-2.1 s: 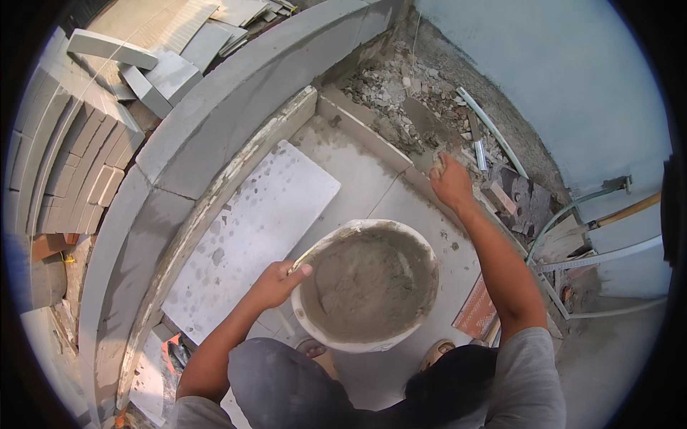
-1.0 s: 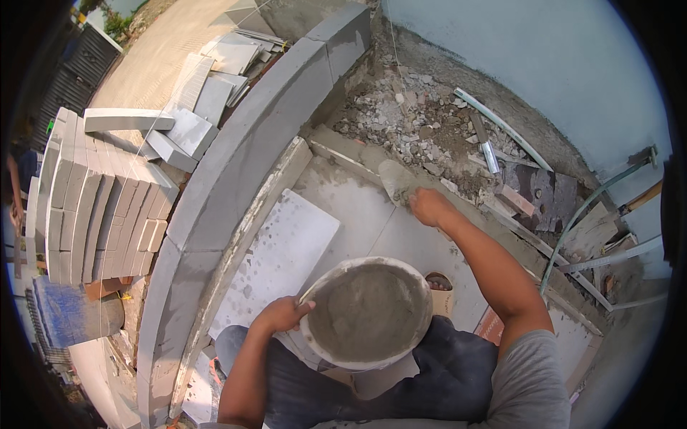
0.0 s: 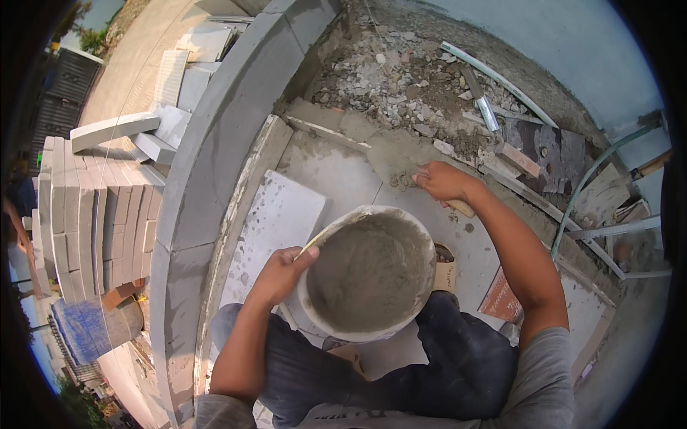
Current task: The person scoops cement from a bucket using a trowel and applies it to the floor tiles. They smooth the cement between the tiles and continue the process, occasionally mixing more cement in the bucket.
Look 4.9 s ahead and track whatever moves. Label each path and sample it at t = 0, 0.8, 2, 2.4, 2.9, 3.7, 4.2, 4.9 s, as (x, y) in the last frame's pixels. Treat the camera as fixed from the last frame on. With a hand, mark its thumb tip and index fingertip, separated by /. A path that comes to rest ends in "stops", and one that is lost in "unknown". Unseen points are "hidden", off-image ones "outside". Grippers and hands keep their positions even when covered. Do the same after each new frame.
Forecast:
white cement bucket: (367, 273) (384, 271) (384, 274) (367, 275) (366, 276) (377, 269) (374, 277) (382, 268)
wooden-handled trowel: (404, 164) (404, 249) (390, 307) (377, 167) (347, 115) (379, 280) (404, 276) (399, 289)
left hand: (313, 251)/(315, 265) (361, 244)/(353, 254) (347, 244)/(340, 255) (320, 250)/(319, 261) (323, 249)/(320, 266) (339, 241)/(339, 254) (345, 248)/(339, 258) (345, 238)/(341, 253)
right hand: (415, 179)/(424, 188) (431, 285)/(423, 266) (429, 314)/(431, 308) (440, 215)/(428, 199) (369, 145)/(370, 129) (418, 288)/(409, 275) (433, 276)/(441, 269) (431, 298)/(436, 288)

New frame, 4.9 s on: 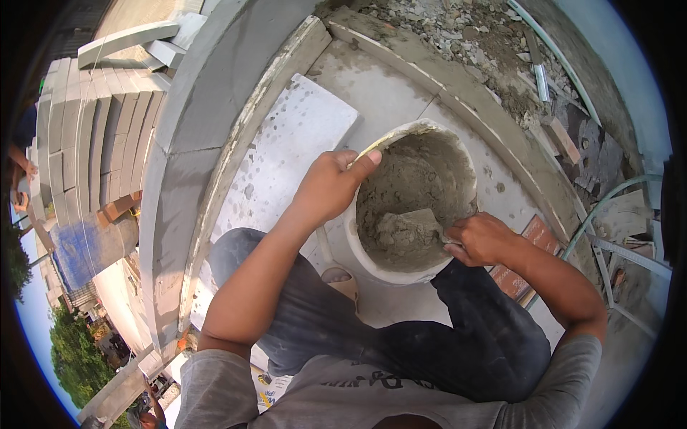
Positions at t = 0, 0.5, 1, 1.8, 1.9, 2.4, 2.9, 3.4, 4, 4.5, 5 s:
white cement bucket: (412, 203) (380, 211) (380, 215) (375, 214) (377, 213) (375, 213) (376, 212) (377, 213) (375, 208) (376, 206) (398, 202)
wooden-handled trowel: (419, 232) (413, 173) (364, 9) (368, 32) (376, 34) (401, 47) (397, 57) (354, 22) (415, 68) (416, 93) (394, 208)
left hand: (379, 158)/(367, 176) (319, 174)/(313, 190) (316, 194)/(312, 209) (311, 191)/(310, 204) (313, 190)/(311, 204) (309, 190)/(304, 208) (313, 185)/(310, 200) (313, 185)/(308, 202) (310, 177)/(305, 193) (311, 173)/(312, 190) (363, 164)/(351, 189)
right hand: (450, 250)/(457, 241) (476, 205)/(463, 189) (391, 39)/(397, 29) (393, 42)/(402, 43) (398, 45)/(408, 46) (416, 53)/(428, 63) (419, 67)/(429, 77) (370, 27)/(385, 38) (432, 83)/(442, 91) (463, 136)/(469, 127) (428, 235)/(435, 224)

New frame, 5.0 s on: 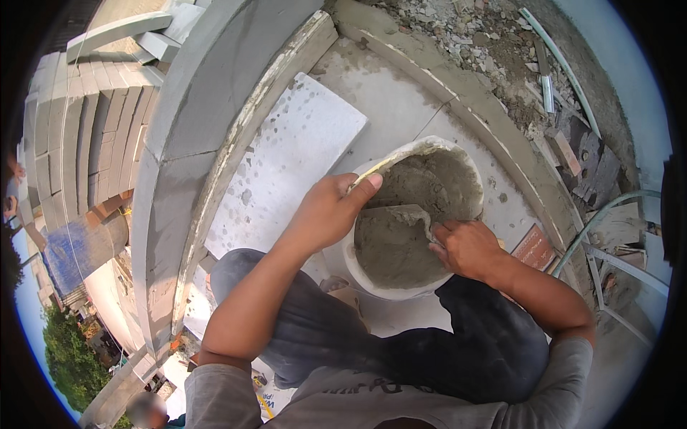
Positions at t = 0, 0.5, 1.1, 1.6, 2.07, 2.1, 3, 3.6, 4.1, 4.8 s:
white cement bucket: (413, 219) (398, 214) (376, 214) (374, 211) (368, 213) (370, 212) (369, 211) (380, 209) (384, 207) (388, 205)
wooden-handled trowel: (403, 219) (402, 236) (432, 39) (424, 65) (374, 24) (371, 21) (479, 112) (528, 198) (484, 127) (545, 209)
left hand: (381, 180)/(362, 201) (336, 168)/(326, 195) (311, 171)/(309, 185) (309, 166)/(310, 180) (302, 170)/(301, 184) (304, 168)/(303, 183) (301, 163)/(297, 182) (308, 153)/(300, 172) (320, 139)/(313, 153) (334, 96)/(319, 98)
right hand: (436, 247)/(443, 236) (458, 257)/(451, 252) (452, 81)/(456, 73) (437, 84)/(445, 99) (387, 38)/(392, 48) (385, 37)/(391, 45) (487, 136)/(487, 143) (522, 228)/(523, 232) (493, 164)/(495, 166) (541, 241)/(544, 238)

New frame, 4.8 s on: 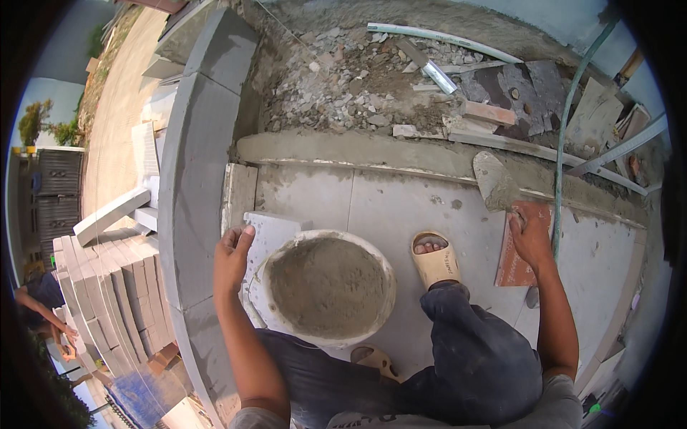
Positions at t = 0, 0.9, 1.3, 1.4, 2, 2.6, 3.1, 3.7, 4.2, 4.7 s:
wooden-handled trowel: (497, 184) (418, 261) (413, 70) (371, 68) (336, 91) (351, 86) (411, 179) (416, 198) (416, 197) (428, 209)
left hand: (255, 230)/(254, 232) (356, 174)/(361, 182) (315, 162)/(320, 172) (315, 165)/(320, 172) (316, 165)/(320, 171) (316, 164)/(320, 172) (325, 165)/(327, 187) (348, 186)/(340, 188) (242, 277)/(237, 282) (243, 287)/(258, 297)
right hand: (511, 217)/(516, 210) (443, 252)/(431, 249) (396, 106)/(391, 106) (361, 108)/(367, 109) (333, 127)/(340, 116) (342, 125)/(353, 119) (423, 221)/(431, 214) (440, 235)/(446, 226) (435, 233)/(442, 227) (452, 244)/(455, 233)

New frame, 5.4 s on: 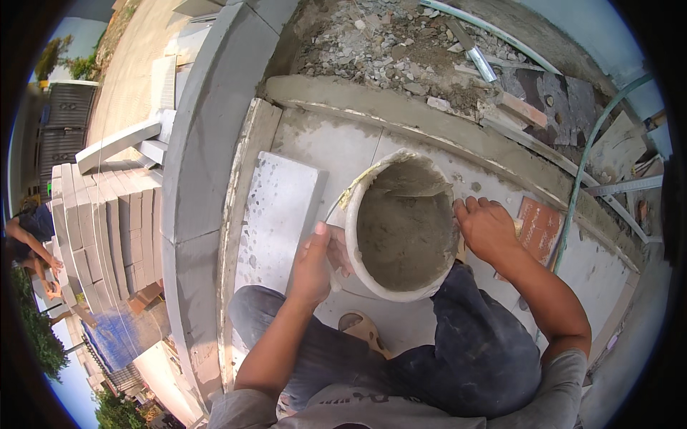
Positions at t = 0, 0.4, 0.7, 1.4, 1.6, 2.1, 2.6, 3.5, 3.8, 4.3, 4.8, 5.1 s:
white cement bucket: (400, 226) (395, 233) (383, 237) (345, 251) (338, 253) stops
wooden-handled trowel: (424, 184) (432, 236) (420, 260) (287, 73) (292, 58) (288, 89) (290, 93) hidden hidden hidden hidden (315, 62)
left hand: (314, 221)/(346, 243) (333, 214)/(364, 239) (312, 217)/(343, 238) (270, 272)/(293, 275) (266, 280)/(286, 280) (264, 281)/(283, 281) (267, 279)/(285, 280) (274, 262)/(291, 266) (272, 257)/(285, 262) (291, 256)/(281, 267) (293, 304)/(267, 292) (278, 345)/(254, 330)
right hand: (462, 224)/(465, 210) (455, 252)/(463, 240) (453, 266)/(458, 256) (312, 95)/(316, 80) (314, 87)/(319, 81) (300, 85)/(313, 89) (301, 89)/(319, 89) (318, 59)/(325, 65) unknown

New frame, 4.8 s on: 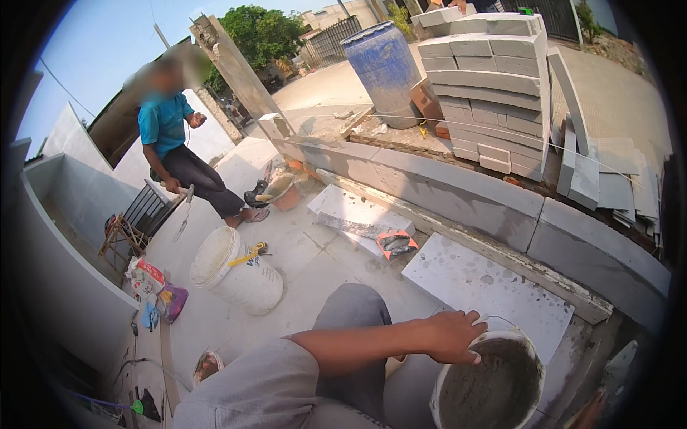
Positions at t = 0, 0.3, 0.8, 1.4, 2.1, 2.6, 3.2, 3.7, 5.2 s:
wooden-handled trowel: hidden (614, 361) (607, 336) (605, 337) hidden hidden (493, 407) (480, 377) hidden
left hand: (473, 358)/(480, 322) (443, 342)/(452, 305) (443, 342)/(449, 310) (450, 342)/(458, 311) (459, 346)/(464, 319) (464, 348)/(467, 321) (450, 347)/(465, 309) (409, 360)/(401, 342) (207, 389)/(233, 408)

